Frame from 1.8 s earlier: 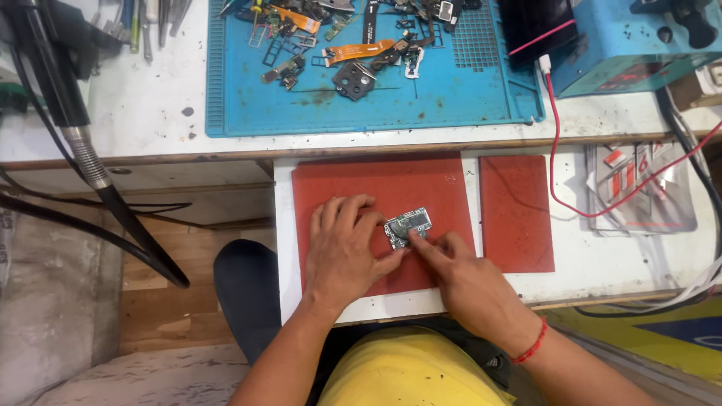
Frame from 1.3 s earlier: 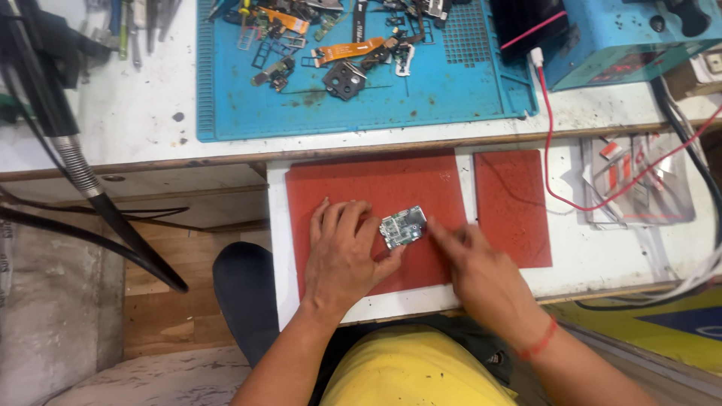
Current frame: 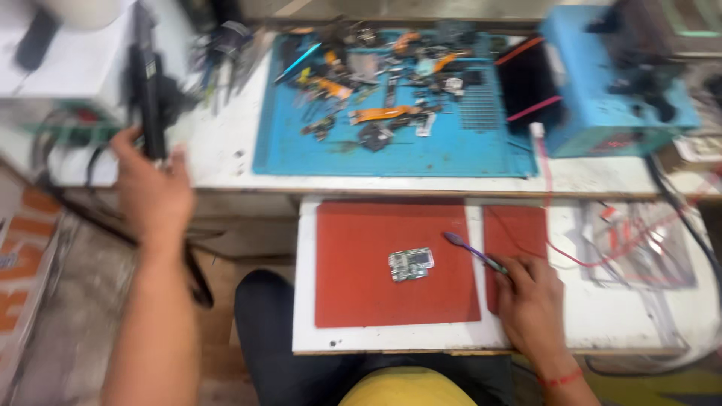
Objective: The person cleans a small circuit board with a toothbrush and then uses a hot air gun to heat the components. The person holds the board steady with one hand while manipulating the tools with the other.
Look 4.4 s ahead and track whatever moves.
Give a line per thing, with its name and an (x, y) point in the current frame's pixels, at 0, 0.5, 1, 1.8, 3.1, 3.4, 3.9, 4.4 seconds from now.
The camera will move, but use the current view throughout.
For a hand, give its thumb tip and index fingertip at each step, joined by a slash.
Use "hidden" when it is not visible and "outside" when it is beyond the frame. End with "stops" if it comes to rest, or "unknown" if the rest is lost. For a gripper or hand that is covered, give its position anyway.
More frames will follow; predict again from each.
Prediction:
purple and teal toothbrush: (485, 258) (496, 239) (489, 261) stops
black hot air gun with hose: (152, 118) (262, 204) (372, 290) (309, 269) (315, 276) (323, 281) (321, 283) (316, 278)
right hand: (496, 277)/(496, 259) (492, 261)/(509, 240) (390, 312)/(398, 286) (427, 281)/(417, 244) (415, 273)/(412, 246) stops

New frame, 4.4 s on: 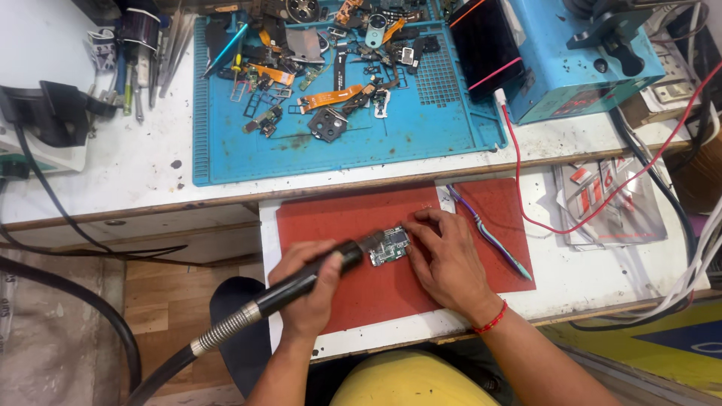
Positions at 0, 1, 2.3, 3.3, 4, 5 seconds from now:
right hand: (411, 248)/(407, 224) (411, 248)/(403, 222) (412, 246)/(403, 222) (412, 250)/(403, 222) (412, 241)/(393, 221) (409, 243)/(391, 223)

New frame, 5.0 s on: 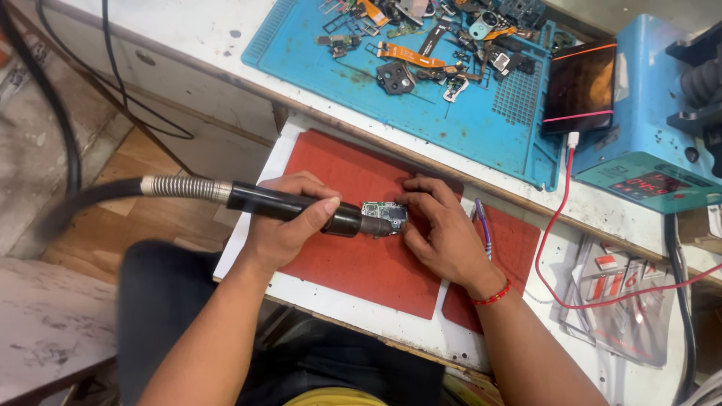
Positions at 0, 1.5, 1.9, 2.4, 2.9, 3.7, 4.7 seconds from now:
black hot air gun with hose: (297, 210) (285, 203) (286, 199) (274, 213) (272, 213) (283, 222) (289, 228)
left hand: (327, 190)/(328, 194) (319, 190)/(320, 191) (319, 186)/(320, 186) (314, 208)/(317, 194) (313, 206)/(312, 195) (316, 212)/(313, 201) (320, 212)/(316, 199)

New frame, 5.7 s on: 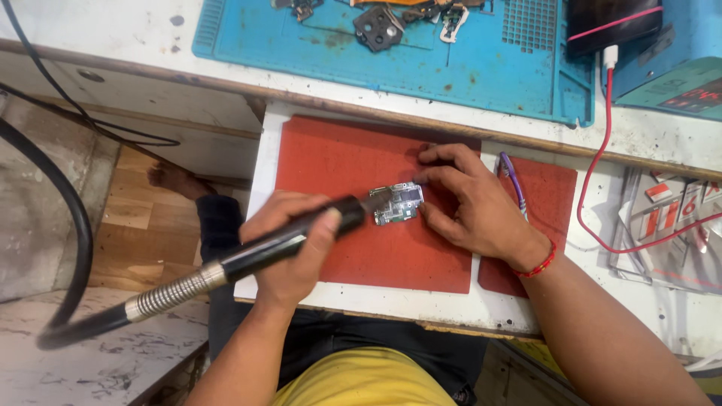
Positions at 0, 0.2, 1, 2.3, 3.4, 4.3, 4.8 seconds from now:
black hot air gun with hose: (296, 239) (297, 243) (287, 234) (314, 254) (285, 224) (292, 239) (285, 228)

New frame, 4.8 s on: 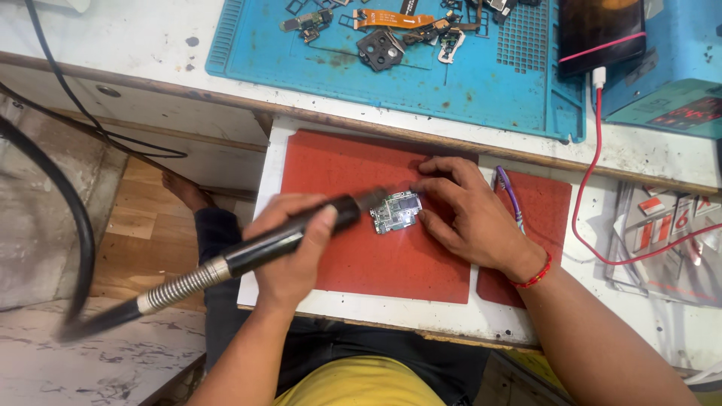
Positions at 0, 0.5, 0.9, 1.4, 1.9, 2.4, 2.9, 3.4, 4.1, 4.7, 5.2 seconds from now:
black hot air gun with hose: (293, 236) (284, 235) (305, 250) (305, 249) (310, 247) (307, 249) (303, 244) (298, 237) (305, 245) (302, 241) (299, 246)
left hand: (337, 222)/(330, 208) (327, 218)/(320, 205) (337, 228)/(330, 215) (341, 229)/(332, 217) (352, 238)/(343, 223) (350, 239)/(341, 223) (339, 225)/(331, 214) (340, 223)/(330, 208) (338, 223)/(332, 210) (345, 227)/(335, 213) (339, 230)/(333, 219)

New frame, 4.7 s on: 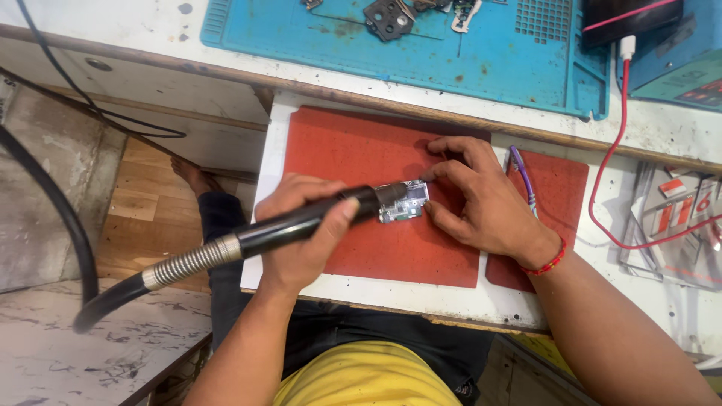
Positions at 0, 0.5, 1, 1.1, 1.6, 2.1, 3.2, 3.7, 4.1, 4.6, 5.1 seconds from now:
black hot air gun with hose: (309, 222) (306, 227) (293, 222) (290, 226) (301, 225) (295, 222) (305, 231) (303, 228) (302, 225) (310, 232) (303, 233)
left hand: (354, 208)/(343, 193) (347, 212)/(340, 199) (328, 199)/(326, 193) (324, 198)/(323, 192) (343, 206)/(338, 195) (342, 207)/(334, 194) (342, 206)/(334, 195) (341, 207)/(335, 195) (341, 209)/(334, 194) (346, 209)/(337, 197) (339, 206)/(329, 194)

